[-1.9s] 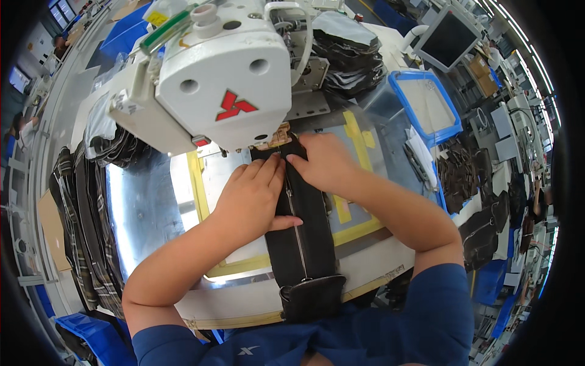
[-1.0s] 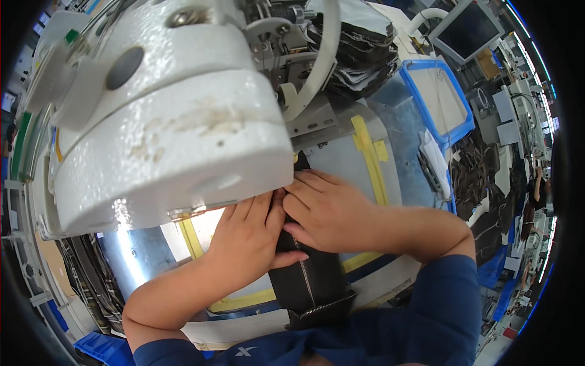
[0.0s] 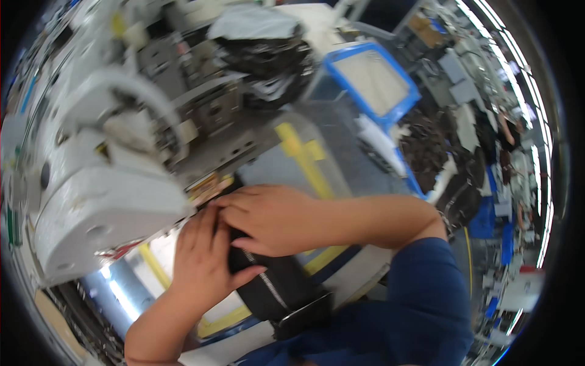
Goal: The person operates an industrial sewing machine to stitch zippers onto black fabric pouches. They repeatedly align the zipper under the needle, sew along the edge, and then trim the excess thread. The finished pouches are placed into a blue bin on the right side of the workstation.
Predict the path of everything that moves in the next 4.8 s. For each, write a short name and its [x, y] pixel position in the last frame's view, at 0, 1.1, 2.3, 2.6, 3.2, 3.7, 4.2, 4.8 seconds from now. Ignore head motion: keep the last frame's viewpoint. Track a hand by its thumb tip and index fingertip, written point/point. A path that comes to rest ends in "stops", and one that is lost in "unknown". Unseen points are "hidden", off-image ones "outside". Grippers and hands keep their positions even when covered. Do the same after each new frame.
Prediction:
black zippered fabric panel: [265, 274] [264, 264] [264, 272] [264, 273] [263, 271] [262, 272] [249, 279] [246, 280]
small dark leather tab: hidden hidden [230, 216] [231, 216] [226, 213] [223, 211] [206, 214] hidden
left hand: [256, 270]/[223, 216] [252, 256]/[221, 207] [262, 264]/[245, 232] [261, 265]/[245, 233] [248, 260]/[223, 220] [244, 261]/[220, 219] [241, 261]/[203, 225] [240, 266]/[199, 232]
right hand: [240, 243]/[233, 216] [411, 100]/[414, 100] [243, 215]/[231, 206] [242, 215]/[228, 206] [243, 217]/[234, 211] [252, 217]/[240, 214] [234, 220]/[225, 215] [233, 224]/[216, 218]

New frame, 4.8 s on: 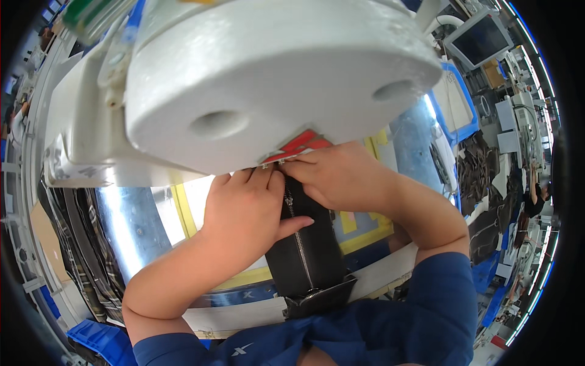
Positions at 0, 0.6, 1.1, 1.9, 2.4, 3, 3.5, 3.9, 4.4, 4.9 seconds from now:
black zippered fabric panel: [303, 243] [303, 244] [310, 237] [306, 230] [313, 228] [323, 239] stops
small metal ring: hidden hidden hidden hidden [445, 109] [312, 170] [304, 165] hidden hidden hidden
left hand: [301, 227]/[270, 181] [297, 229]/[271, 173] [290, 234]/[281, 172] [296, 225]/[281, 175] [300, 220]/[291, 177] [316, 228]/[310, 179] [313, 227]/[303, 177] [315, 224]/[307, 169] [316, 219]/[306, 169] [308, 217]/[302, 172]
right hand: [308, 183]/[293, 171] [311, 185]/[294, 170] [316, 188]/[302, 174] [442, 82]/[438, 74] [448, 106]/[447, 102] [319, 167]/[305, 162] [318, 172]/[314, 160] [310, 147]/[306, 143] [328, 171]/[315, 157] [326, 174]/[313, 158]

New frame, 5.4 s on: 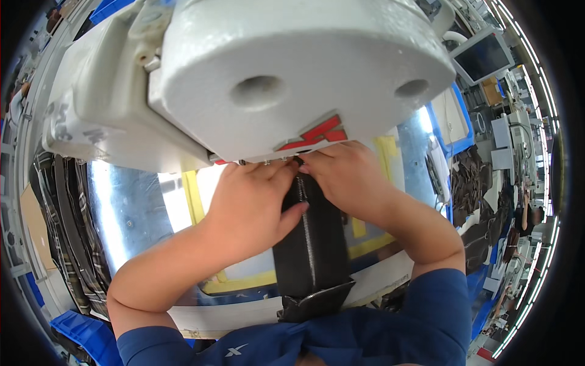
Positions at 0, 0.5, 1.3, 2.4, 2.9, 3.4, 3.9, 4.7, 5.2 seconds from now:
black zippered fabric panel: [309, 240] [296, 243] [293, 246] [290, 256] [289, 254] [288, 254] [271, 257] [290, 234] [292, 291]
small zipper pocket with gray lining: [399, 24] [399, 24] [399, 24] [399, 24] [399, 24] [399, 24] [399, 24] [447, 78] [301, 270]
left hand: [295, 208]/[291, 169] [281, 203]/[274, 169] [290, 218]/[278, 165] [300, 241]/[270, 165] [294, 229]/[267, 161] [292, 230]/[268, 160] [294, 251]/[265, 163] [293, 218]/[274, 166] [286, 232]/[285, 169]
right hand: [312, 171]/[306, 160] [299, 175]/[297, 169] [294, 191]/[294, 162] [285, 213]/[289, 161] [285, 214]/[290, 161] [284, 211]/[287, 157] [297, 250]/[307, 242] [489, 132]/[489, 123] [334, 233]/[320, 222]

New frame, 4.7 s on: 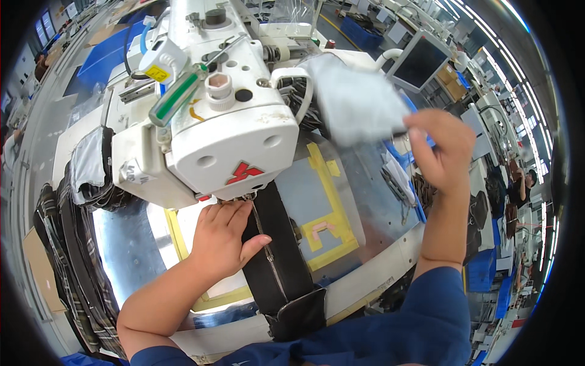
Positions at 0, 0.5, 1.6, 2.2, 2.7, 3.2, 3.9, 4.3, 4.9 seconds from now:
small zipper pocket with gray lining: [358, 102] [267, 267] [269, 246] [268, 249] [260, 240] [253, 226] [245, 225] [249, 224] [263, 224]
left hand: [268, 241]/[247, 203] [259, 249]/[249, 201] [241, 245]/[243, 240] [243, 233]/[239, 230] [223, 217]/[217, 217] [222, 200]/[221, 187] [219, 193]/[216, 183] [220, 197]/[220, 186] [219, 208]/[218, 196]
right hand: [413, 129]/[410, 122] [292, 241]/[276, 231] [289, 242]/[281, 233] [270, 223]/[272, 218] [258, 195]/[266, 195] [255, 185]/[266, 184] [255, 183]/[260, 181] [263, 182]/[259, 180] [265, 179]/[269, 177]

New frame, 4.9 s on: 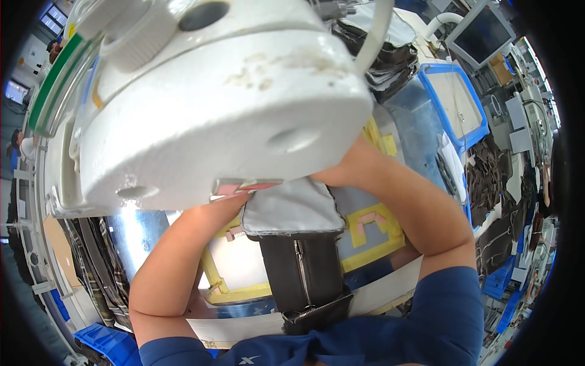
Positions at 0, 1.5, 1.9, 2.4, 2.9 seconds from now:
small zipper pocket with gray lining: [292, 208] [289, 210] [293, 212] [308, 212] [298, 211]
left hand: [242, 184]/[241, 169] [245, 180]/[246, 161] [261, 247]/[250, 208] [284, 255]/[296, 208] [277, 260]/[281, 213]
right hand: [299, 153]/[303, 151] [299, 155]/[306, 152] [304, 154]/[307, 152] [303, 156]/[310, 154] [299, 163]/[277, 151]

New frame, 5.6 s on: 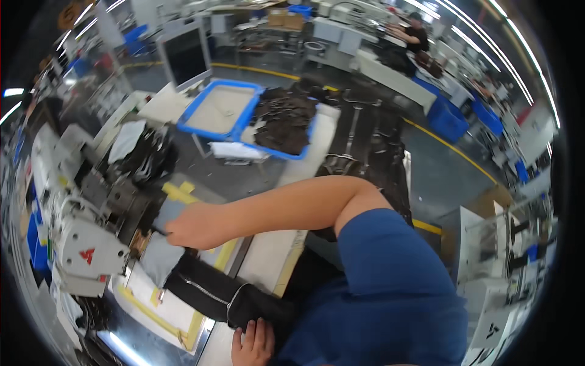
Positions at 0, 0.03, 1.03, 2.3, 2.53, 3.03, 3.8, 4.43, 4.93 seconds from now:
black zippered fabric panel: [208, 289] [210, 290] [317, 181] hidden hidden hidden hidden hidden hidden
small zipper pocket with gray lining: [161, 259] [161, 258] [327, 70] hidden hidden hidden hidden hidden hidden
plaid-lined zippered fabric panel: hidden hidden hidden [109, 359] [113, 362] outside [168, 295] [171, 284] [174, 291]
left hand: [273, 346]/[268, 323] [272, 345]/[267, 323] [266, 314]/[266, 303] outside outside outside [158, 288]/[142, 268] [194, 300]/[185, 288] [192, 303]/[181, 294]
right hand: [196, 249]/[188, 241] [193, 244]/[185, 237] [343, 48]/[344, 53] unknown

